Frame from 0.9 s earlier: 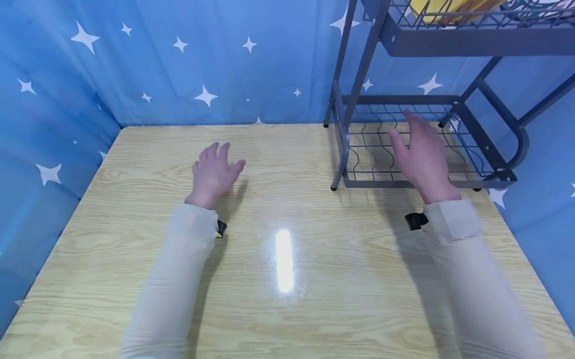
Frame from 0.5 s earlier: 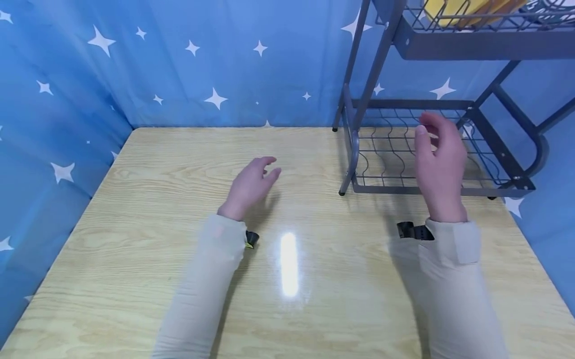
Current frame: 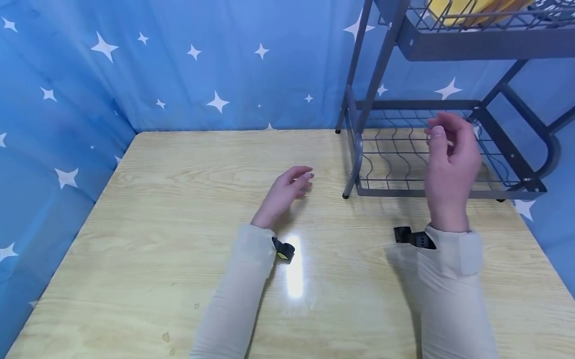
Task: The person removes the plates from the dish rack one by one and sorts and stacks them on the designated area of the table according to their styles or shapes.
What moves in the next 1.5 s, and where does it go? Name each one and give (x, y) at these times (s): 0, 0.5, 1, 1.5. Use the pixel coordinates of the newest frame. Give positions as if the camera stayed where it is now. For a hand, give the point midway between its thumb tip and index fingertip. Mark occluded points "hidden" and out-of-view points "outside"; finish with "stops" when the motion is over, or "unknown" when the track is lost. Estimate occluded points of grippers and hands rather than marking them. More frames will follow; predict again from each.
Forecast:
left hand: (317, 171) (351, 178) (358, 181) (355, 183)
right hand: (443, 120) (421, 119) (432, 114) (493, 77)

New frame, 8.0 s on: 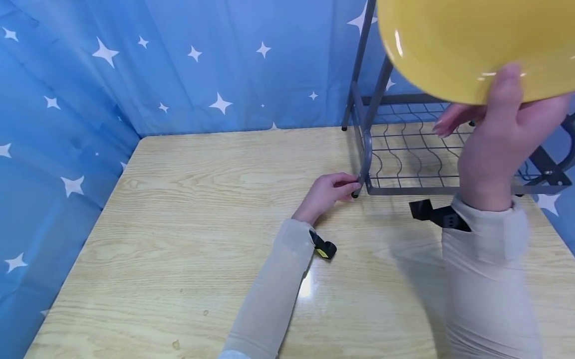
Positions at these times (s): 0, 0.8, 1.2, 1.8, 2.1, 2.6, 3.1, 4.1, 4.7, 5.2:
round yellow plate: (476, 42) (432, 53) (398, 58) (373, 67) (359, 76) (345, 88) (327, 112) (324, 114) (318, 117) (287, 112)
left hand: (367, 184) (367, 183) (359, 179) (304, 156) (291, 143) (292, 142) (277, 129) (272, 123) (266, 119) (244, 125)
right hand: (516, 66) (440, 102) (412, 117) (405, 123) (399, 127) (389, 131) (378, 138) (378, 128) (385, 120) (409, 108)

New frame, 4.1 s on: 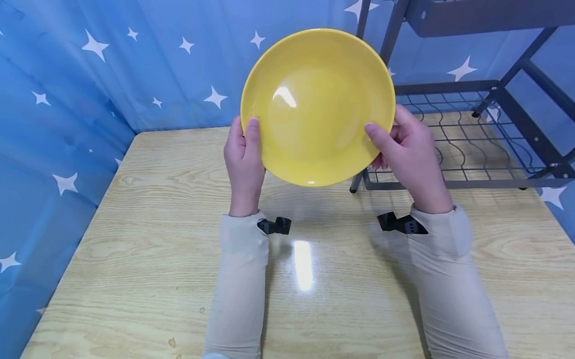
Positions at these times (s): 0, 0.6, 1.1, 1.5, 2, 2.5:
round yellow plate: (318, 107) (312, 110) (280, 105) (258, 116) (250, 134) (236, 139)
left hand: (264, 117) (257, 114) (236, 119) (228, 136) (226, 152) (218, 158)
right hand: (375, 121) (382, 113) (406, 99) (420, 93) (445, 84) (466, 77)

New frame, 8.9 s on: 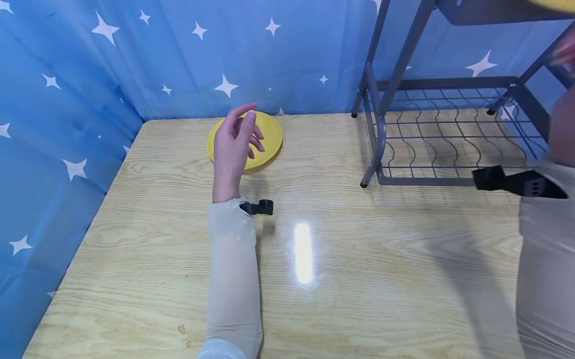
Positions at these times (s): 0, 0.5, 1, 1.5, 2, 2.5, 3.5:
round yellow plate: hidden hidden (446, 46) (395, 61) (364, 67) (357, 69) hidden
left hand: (262, 108) (271, 107) (283, 107) (294, 105) (306, 114) (300, 112) unknown

